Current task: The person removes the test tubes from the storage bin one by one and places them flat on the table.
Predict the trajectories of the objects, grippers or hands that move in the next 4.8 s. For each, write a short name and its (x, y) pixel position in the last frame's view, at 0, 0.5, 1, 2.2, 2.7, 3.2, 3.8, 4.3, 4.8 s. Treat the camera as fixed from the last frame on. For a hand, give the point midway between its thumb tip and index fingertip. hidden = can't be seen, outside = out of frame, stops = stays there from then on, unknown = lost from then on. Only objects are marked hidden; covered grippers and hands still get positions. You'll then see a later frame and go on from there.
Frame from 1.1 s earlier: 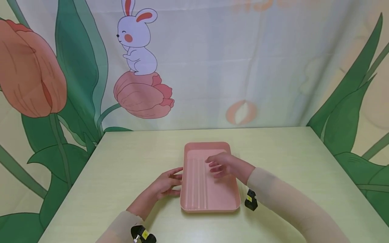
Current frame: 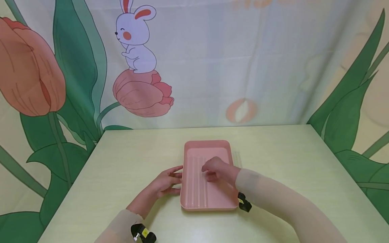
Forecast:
clear glass test tube: (204, 182) (205, 182) (204, 180) (210, 168) (218, 164) (228, 165) (240, 165) (249, 165) (252, 166)
right hand: (197, 163) (198, 162) (198, 159) (202, 147) (209, 145) (219, 145) (229, 145) (235, 147) (238, 149)

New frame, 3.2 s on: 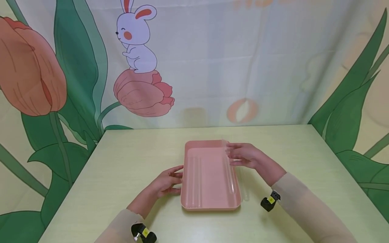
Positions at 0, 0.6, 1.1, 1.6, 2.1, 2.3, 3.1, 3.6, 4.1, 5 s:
clear glass test tube: (229, 165) (241, 165) (250, 165) (252, 166) (251, 169) (250, 170) (249, 174) stops
right hand: (219, 145) (229, 145) (236, 147) (239, 149) (238, 153) (238, 154) (236, 156) (236, 156) (235, 156) (238, 154)

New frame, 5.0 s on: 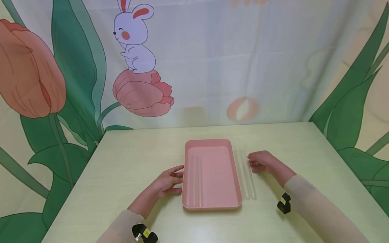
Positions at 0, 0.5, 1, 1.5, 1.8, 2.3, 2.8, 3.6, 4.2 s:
right hand: (239, 153) (245, 148) (240, 144) (226, 142) (217, 144) (206, 149) (199, 153) (195, 160) (194, 162)

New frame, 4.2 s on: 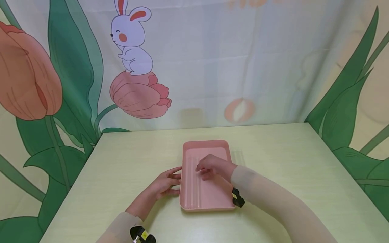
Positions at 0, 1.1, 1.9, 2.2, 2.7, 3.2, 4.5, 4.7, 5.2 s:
clear glass test tube: (197, 183) (197, 177) (200, 168) (203, 163) (210, 159) (224, 158) (248, 159) (250, 161) (252, 165)
right hand: (192, 163) (191, 157) (194, 147) (197, 144) (204, 140) (215, 138) (234, 141) (236, 142) (236, 147)

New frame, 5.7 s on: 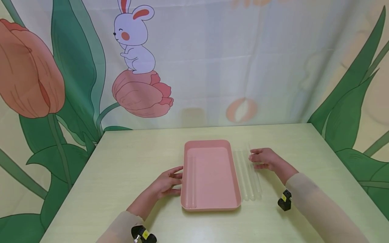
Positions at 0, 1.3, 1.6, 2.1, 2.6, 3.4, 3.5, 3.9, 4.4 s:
right hand: (240, 151) (239, 154) (239, 154) (239, 154) (240, 153) (245, 142) (245, 140) (240, 135) (232, 135)

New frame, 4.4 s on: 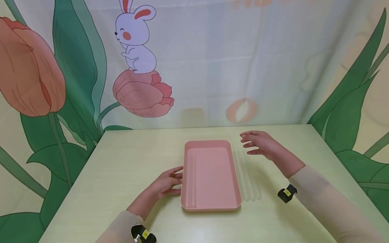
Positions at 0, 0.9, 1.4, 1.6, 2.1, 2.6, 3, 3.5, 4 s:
right hand: (232, 136) (211, 140) (201, 145) (197, 147) (195, 152) (191, 159) stops

